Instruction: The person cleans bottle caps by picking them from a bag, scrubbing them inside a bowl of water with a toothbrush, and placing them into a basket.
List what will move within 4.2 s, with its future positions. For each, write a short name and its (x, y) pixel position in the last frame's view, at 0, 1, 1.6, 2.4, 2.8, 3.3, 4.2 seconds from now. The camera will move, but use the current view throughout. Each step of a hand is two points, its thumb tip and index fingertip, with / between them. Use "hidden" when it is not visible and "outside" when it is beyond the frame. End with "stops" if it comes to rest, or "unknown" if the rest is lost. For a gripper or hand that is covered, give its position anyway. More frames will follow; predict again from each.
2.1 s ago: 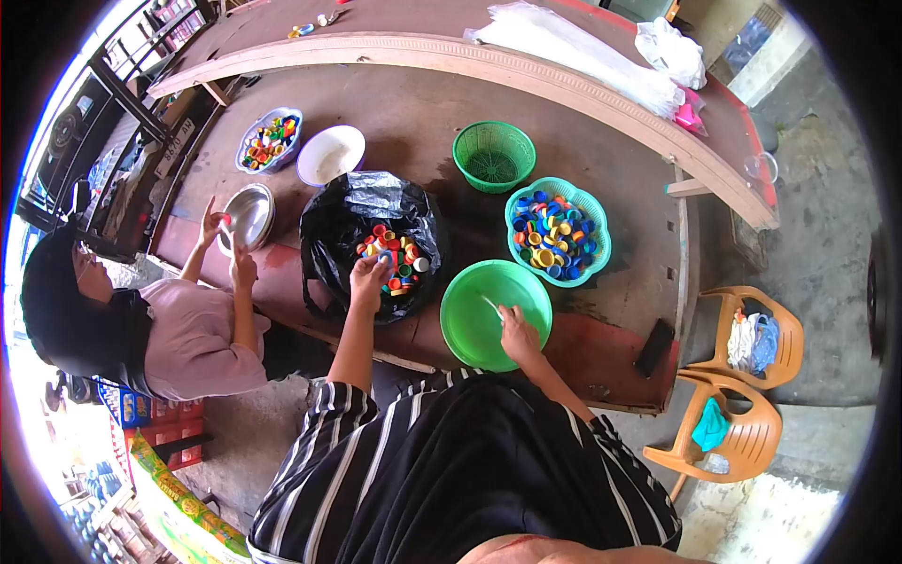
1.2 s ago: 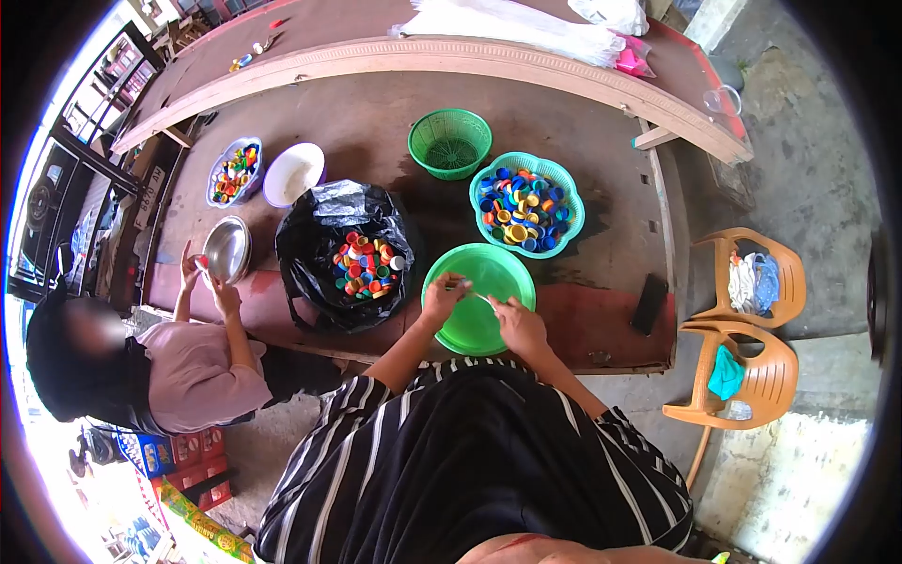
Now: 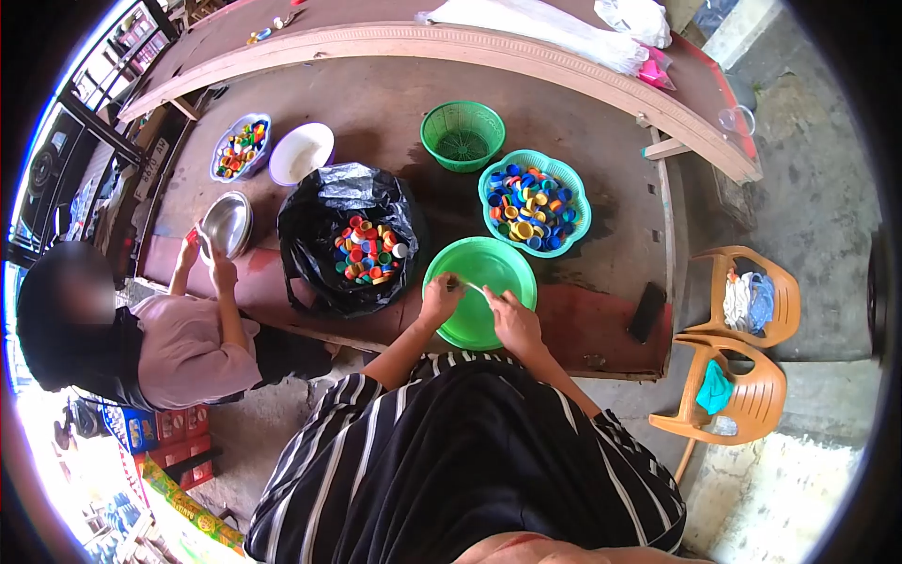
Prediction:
white and green toothbrush: (476, 288) (494, 284) (489, 281) (500, 292) (485, 289) (492, 288) (478, 295)

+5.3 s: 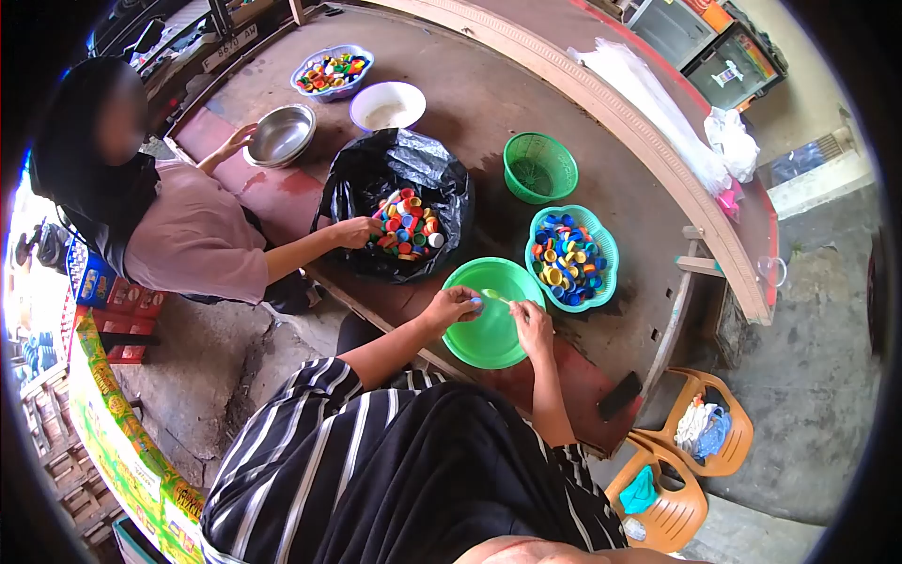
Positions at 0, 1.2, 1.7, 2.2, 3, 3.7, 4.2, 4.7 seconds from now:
white and green toothbrush: (503, 302) (511, 286) (493, 298) (498, 292) (478, 313) (488, 312) (504, 320) (491, 316)
blue bottle cap: (476, 300) (477, 277) (482, 280) (473, 277) (477, 282) (483, 293) (484, 293) (492, 296)
left hand: (478, 303)/(479, 298) (476, 281)/(483, 272) (480, 284)/(487, 278) (471, 285)/(480, 279) (475, 283)/(481, 274) (483, 298)/(487, 289) (483, 304)/(488, 289) (498, 285)/(496, 296)
right hand: (510, 305)/(515, 311) (516, 295)/(515, 306) (501, 302)/(501, 314) (497, 298)/(491, 311) (455, 320)/(465, 326) (481, 324)/(493, 316) (495, 330)/(506, 320) (482, 333)/(496, 316)

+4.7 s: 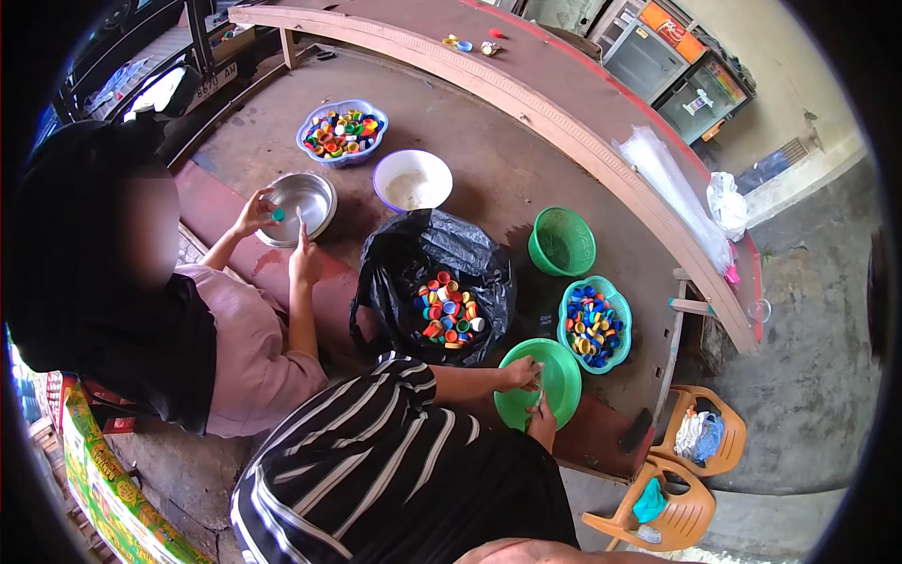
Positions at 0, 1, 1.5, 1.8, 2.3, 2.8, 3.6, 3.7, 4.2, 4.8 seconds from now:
white and green toothbrush: (541, 392) (551, 396) (541, 396) (540, 392) (552, 397) (561, 394) (552, 385) (559, 381) (606, 344) (595, 379)
left hand: (544, 363)/(539, 371) (541, 364)/(536, 364) (536, 372)/(534, 366) (532, 375)/(537, 361) (529, 386)/(541, 371) (528, 394)/(545, 373) (514, 402)/(532, 376) (503, 407)/(521, 379) (501, 409)/(518, 382) (509, 401)/(526, 382)
right hand: (537, 408)/(544, 390) (545, 410)/(552, 395) (539, 407)/(542, 392) (543, 409)/(547, 391) (547, 417)/(556, 398) (544, 403)/(557, 399) (541, 399)/(546, 405) (550, 395)/(556, 400) (596, 346)/(608, 345) (585, 395)/(597, 386)

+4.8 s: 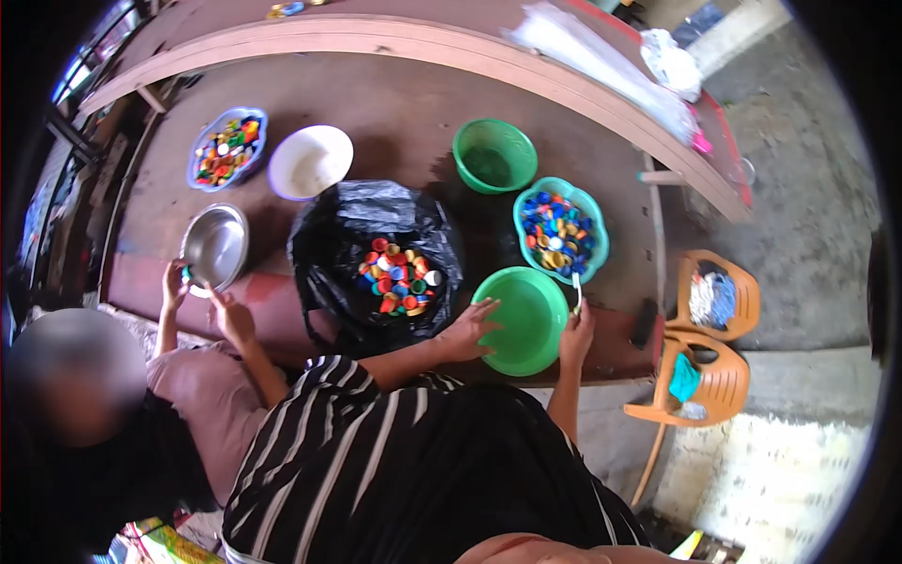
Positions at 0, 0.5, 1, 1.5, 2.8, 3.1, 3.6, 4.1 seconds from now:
white and green toothbrush: (578, 293) (518, 322) (517, 320) (508, 326) (522, 338) (523, 330) (523, 339) (530, 329)
left hand: (491, 350)/(501, 325) (370, 268)/(370, 264) (359, 266)/(361, 257) (362, 275)/(359, 266) (499, 331)/(506, 319) (507, 324)/(509, 314) (520, 313)/(520, 314) (507, 322)/(507, 310)
right hand: (573, 314)/(583, 300) (521, 342)/(525, 325) (521, 340)/(524, 323) (512, 345)/(515, 329) (522, 343)/(523, 328) (525, 346)/(527, 331) (524, 357)/(528, 339) (532, 345)/(531, 327)

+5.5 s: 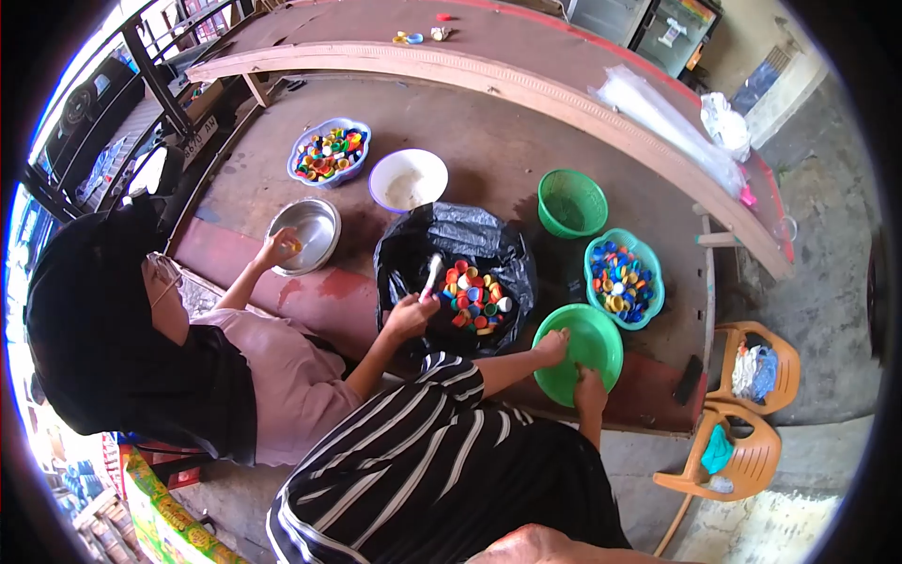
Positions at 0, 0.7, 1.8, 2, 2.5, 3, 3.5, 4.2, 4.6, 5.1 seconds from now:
white and green toothbrush: (579, 371) (584, 364) (578, 369) (578, 369) (583, 359) (585, 360) (585, 357) (593, 352) (582, 357) (584, 354)
left hand: (529, 331)/(532, 325) (568, 344)/(565, 338) (570, 352)/(571, 345) (571, 353)/(572, 347) (569, 349)/(570, 344) (565, 347)/(569, 339) (563, 348)/(567, 335) (567, 350)/(565, 339) (568, 346)/(567, 338) (573, 340)/(571, 333)
right hand: (582, 376)/(581, 364) (589, 377)/(589, 363) (580, 383)/(584, 367) (580, 382)/(584, 368) (584, 375)/(588, 359) (584, 371)/(586, 355) (589, 371)/(589, 354) (594, 368)/(596, 352) (591, 373)/(590, 354) (586, 372)/(587, 355)

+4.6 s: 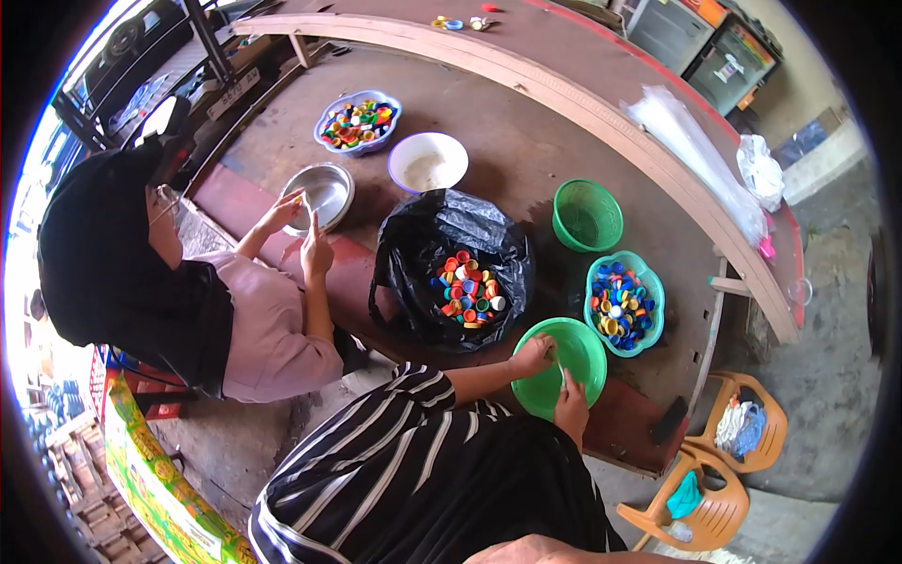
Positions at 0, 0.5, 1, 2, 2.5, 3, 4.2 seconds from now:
right hand: (567, 390)/(571, 371) (563, 389)/(569, 371) (563, 390)/(567, 375) (569, 388)/(567, 375) (574, 388)/(574, 372) (569, 389)/(570, 372) (587, 369)/(583, 385)

